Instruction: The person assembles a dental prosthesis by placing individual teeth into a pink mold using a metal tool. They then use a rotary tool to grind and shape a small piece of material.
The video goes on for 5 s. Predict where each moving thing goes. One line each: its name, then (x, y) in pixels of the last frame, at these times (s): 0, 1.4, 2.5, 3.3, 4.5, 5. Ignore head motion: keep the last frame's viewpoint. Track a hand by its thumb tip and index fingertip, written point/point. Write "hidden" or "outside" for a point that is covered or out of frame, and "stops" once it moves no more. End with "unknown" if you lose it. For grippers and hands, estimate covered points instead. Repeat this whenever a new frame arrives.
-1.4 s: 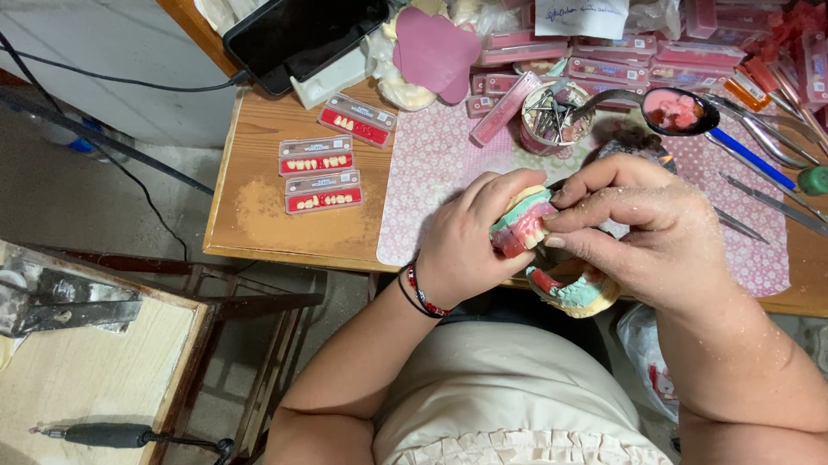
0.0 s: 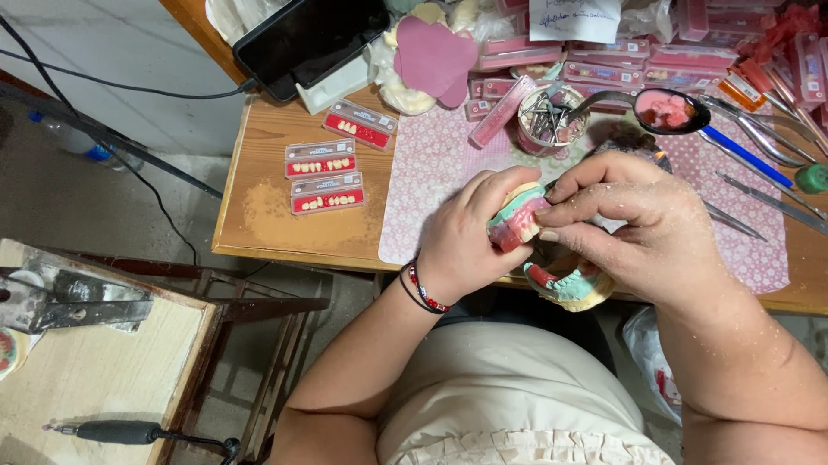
left hand: (523, 240)/(534, 175) (586, 285)/(602, 190) (555, 287)/(569, 192) (547, 292)/(567, 191) (533, 256)/(555, 176) (534, 257)/(559, 180)
right hand: (545, 227)/(544, 222) (556, 306)/(589, 205) (556, 302)/(585, 232) (554, 306)/(587, 234) (560, 228)/(565, 230) (559, 224)/(564, 232)

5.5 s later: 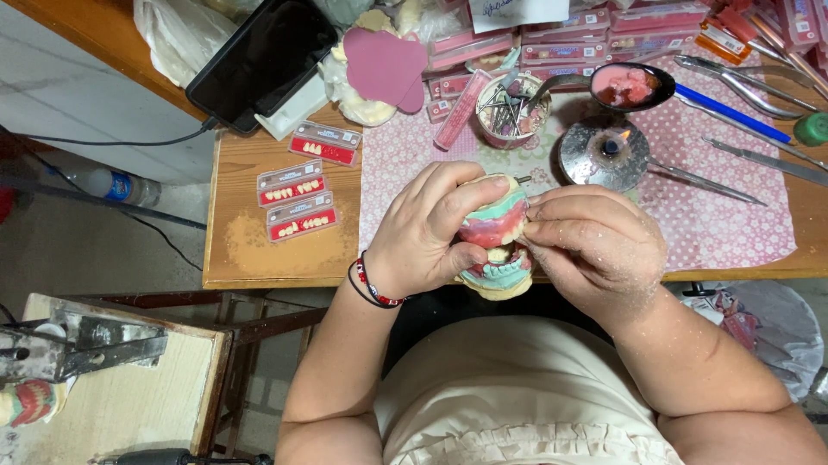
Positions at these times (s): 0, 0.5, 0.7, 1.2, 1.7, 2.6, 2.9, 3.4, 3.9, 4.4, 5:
dental articulator with green casts and pink wax dentures: (494, 240) (497, 240) (499, 241) (499, 240) (496, 240) (490, 230) (475, 222) (464, 230) (456, 232) (447, 227) (447, 223)
left hand: (485, 263)/(507, 180) (486, 263)/(506, 178) (486, 261)/(506, 176) (486, 261)/(504, 177) (485, 262)/(503, 178) (464, 234)/(481, 161) (412, 193)/(439, 135) (399, 191)/(423, 138) (398, 198)/(421, 141) (383, 171)/(407, 130) (391, 163)/(410, 129)
right hand: (515, 221)/(523, 231) (523, 224)/(530, 229) (524, 226)/(532, 227) (525, 225)/(531, 227) (522, 228)/(529, 227) (517, 218)/(524, 197) (498, 194)/(509, 168) (457, 176)/(461, 165) (455, 175)/(465, 177) (443, 174)/(446, 150) (455, 162)/(455, 142)

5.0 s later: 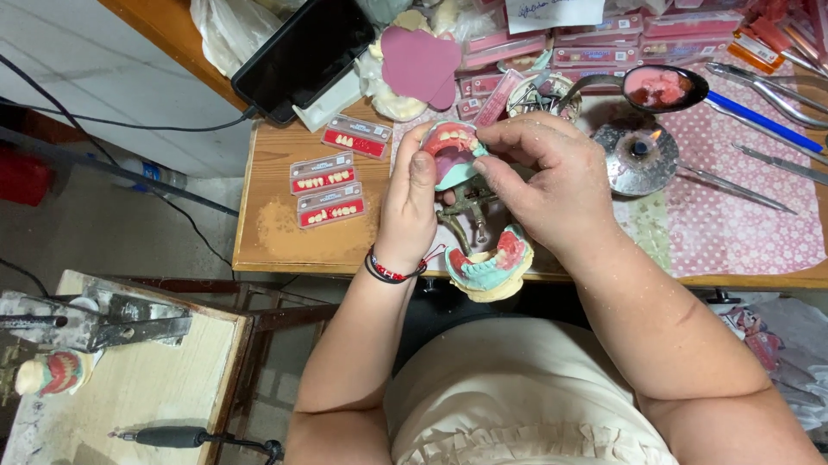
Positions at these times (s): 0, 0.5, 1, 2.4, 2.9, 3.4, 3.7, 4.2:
dental articulator with green casts and pink wax dentures: (471, 214) (474, 205) (477, 201) outside hidden hidden hidden hidden
small ivory denture tooth: hidden (484, 145) (526, 150) hidden outside outside outside hidden
black rotary handpiece with pink bur: (164, 437) (164, 437) (164, 437) (164, 437) (164, 437) (164, 437) (164, 437) (139, 427)
left hand: (421, 155)/(438, 126) (434, 153)/(446, 120) (431, 146)/(434, 117) outside outside outside outside outside
right hand: (481, 158)/(482, 139) (476, 148)/(482, 138) (525, 156)/(527, 136) outside outside outside outside outside/(127, 449)

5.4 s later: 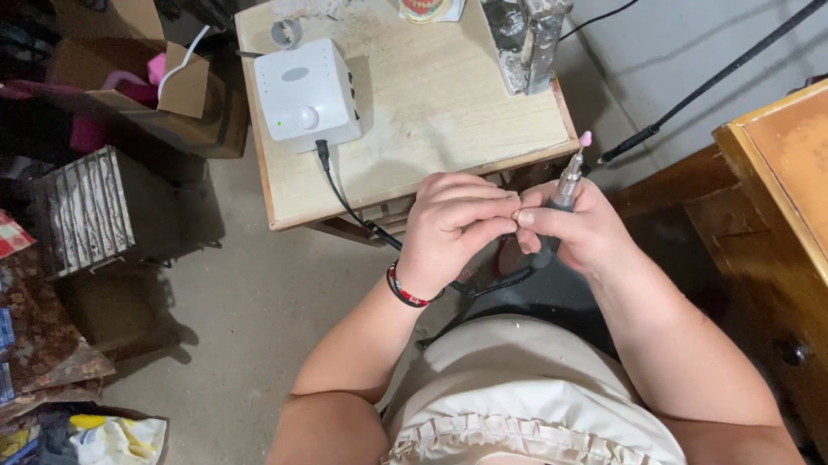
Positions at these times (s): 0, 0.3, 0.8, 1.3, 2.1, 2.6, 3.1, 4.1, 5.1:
small ivory denture tooth: (516, 216) (533, 229) (524, 239) (531, 248) (530, 239) (537, 236) (538, 236) (540, 240) (528, 229)
black rotary handpiece with pink bur: (561, 200) (581, 204) (554, 224) (541, 244) (540, 240) (547, 233) (547, 234) (541, 241) (573, 224)
left hand: (516, 220)/(520, 207) (533, 231)/(538, 217) (530, 241)/(527, 226) (536, 251)/(535, 238) (532, 240)/(530, 230) (537, 239)/(539, 228) (539, 237)/(540, 230) (541, 243)/(540, 231) (526, 229)/(532, 222)
right hand: (518, 217)/(522, 231) (531, 231)/(541, 232) (533, 235)/(527, 215) (536, 264)/(541, 260) (533, 254)/(536, 252) (533, 255)/(545, 249) (537, 253)/(544, 246) (536, 250)/(535, 252) (536, 228)/(539, 232)

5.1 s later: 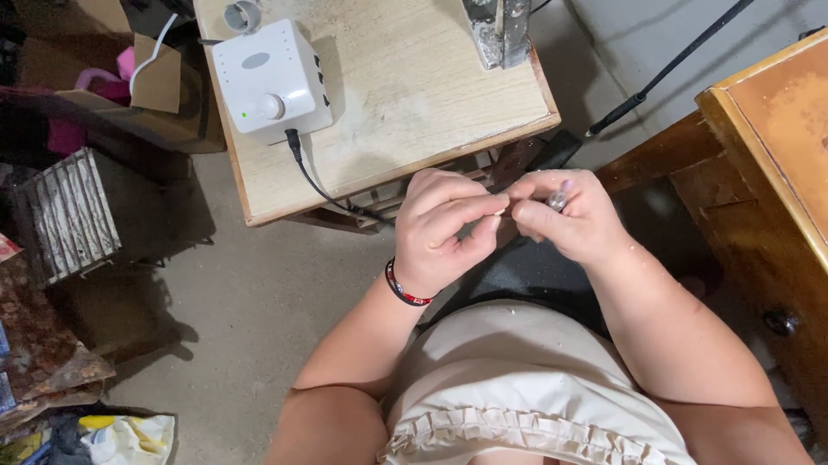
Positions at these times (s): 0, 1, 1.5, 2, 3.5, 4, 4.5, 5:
small ivory denture tooth: (499, 212) (502, 218) (518, 231) (518, 226) (519, 223) (518, 227) stops
black rotary handpiece with pink bur: (555, 203) (555, 212) (535, 223) (532, 223) (536, 216) (535, 219) (534, 224) (527, 229)
left hand: (498, 212)/(504, 205) (506, 222)/(506, 210) (521, 235)/(519, 219) (520, 231)/(518, 216) (523, 229)/(517, 217) (524, 231)/(520, 218) (527, 238)/(521, 224) (522, 240)/(516, 225)
right hand: (512, 210)/(516, 213) (507, 221)/(518, 231) (522, 249)/(527, 241) (519, 239)/(519, 238) (520, 241)/(525, 230) (520, 244)/(530, 233) (521, 252)/(527, 238) (514, 241)/(519, 243)

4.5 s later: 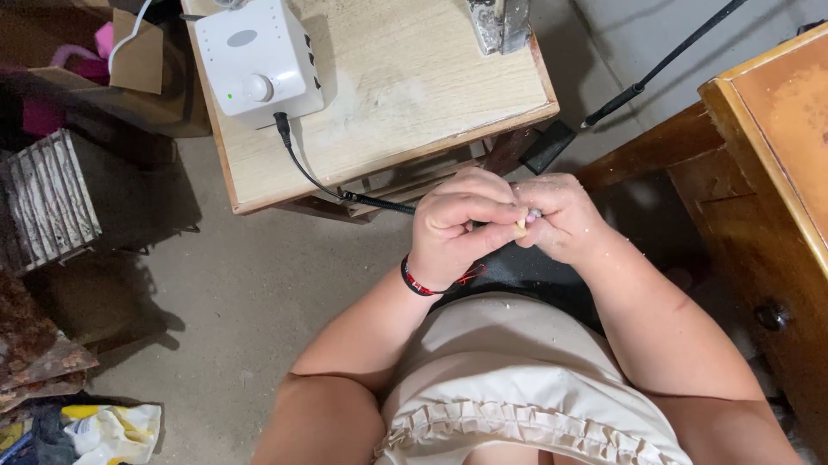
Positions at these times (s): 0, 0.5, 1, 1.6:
right hand: (521, 243)/(525, 229) (514, 232)/(518, 233) (515, 241)/(518, 229) (515, 220)/(531, 221)

